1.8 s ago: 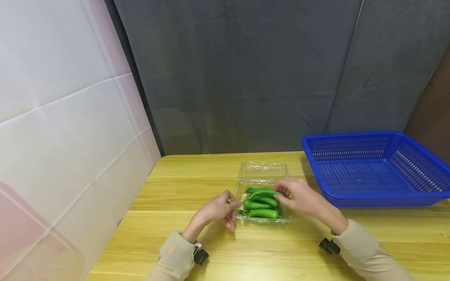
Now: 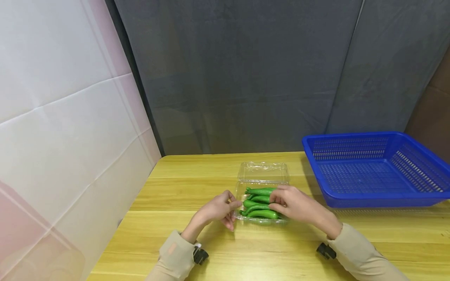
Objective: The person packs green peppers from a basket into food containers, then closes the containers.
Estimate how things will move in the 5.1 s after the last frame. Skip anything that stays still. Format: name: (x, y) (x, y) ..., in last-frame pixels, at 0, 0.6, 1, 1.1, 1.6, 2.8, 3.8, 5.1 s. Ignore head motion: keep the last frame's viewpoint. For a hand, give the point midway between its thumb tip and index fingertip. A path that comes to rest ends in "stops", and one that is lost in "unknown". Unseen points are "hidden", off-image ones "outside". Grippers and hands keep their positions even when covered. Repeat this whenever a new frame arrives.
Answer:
left hand: (229, 202) (228, 199) (226, 194) (226, 192) (224, 186) (228, 180) stops
right hand: (260, 205) (264, 190) (267, 181) (268, 180) (271, 177) (276, 181) stops

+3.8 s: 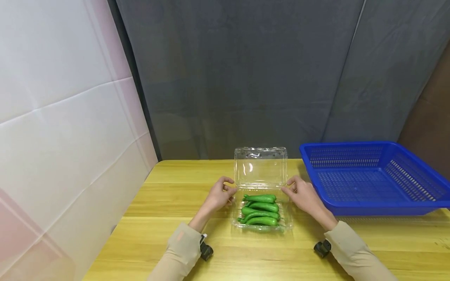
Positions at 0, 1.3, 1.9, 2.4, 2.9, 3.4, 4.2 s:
clear plastic clamshell container: (262, 198) (262, 205) stops
left hand: (226, 185) (224, 188) (222, 187) (224, 189) (225, 191) (224, 192) (223, 202)
right hand: (275, 186) (276, 186) (277, 184) (274, 188) (274, 188) (277, 190) (279, 202)

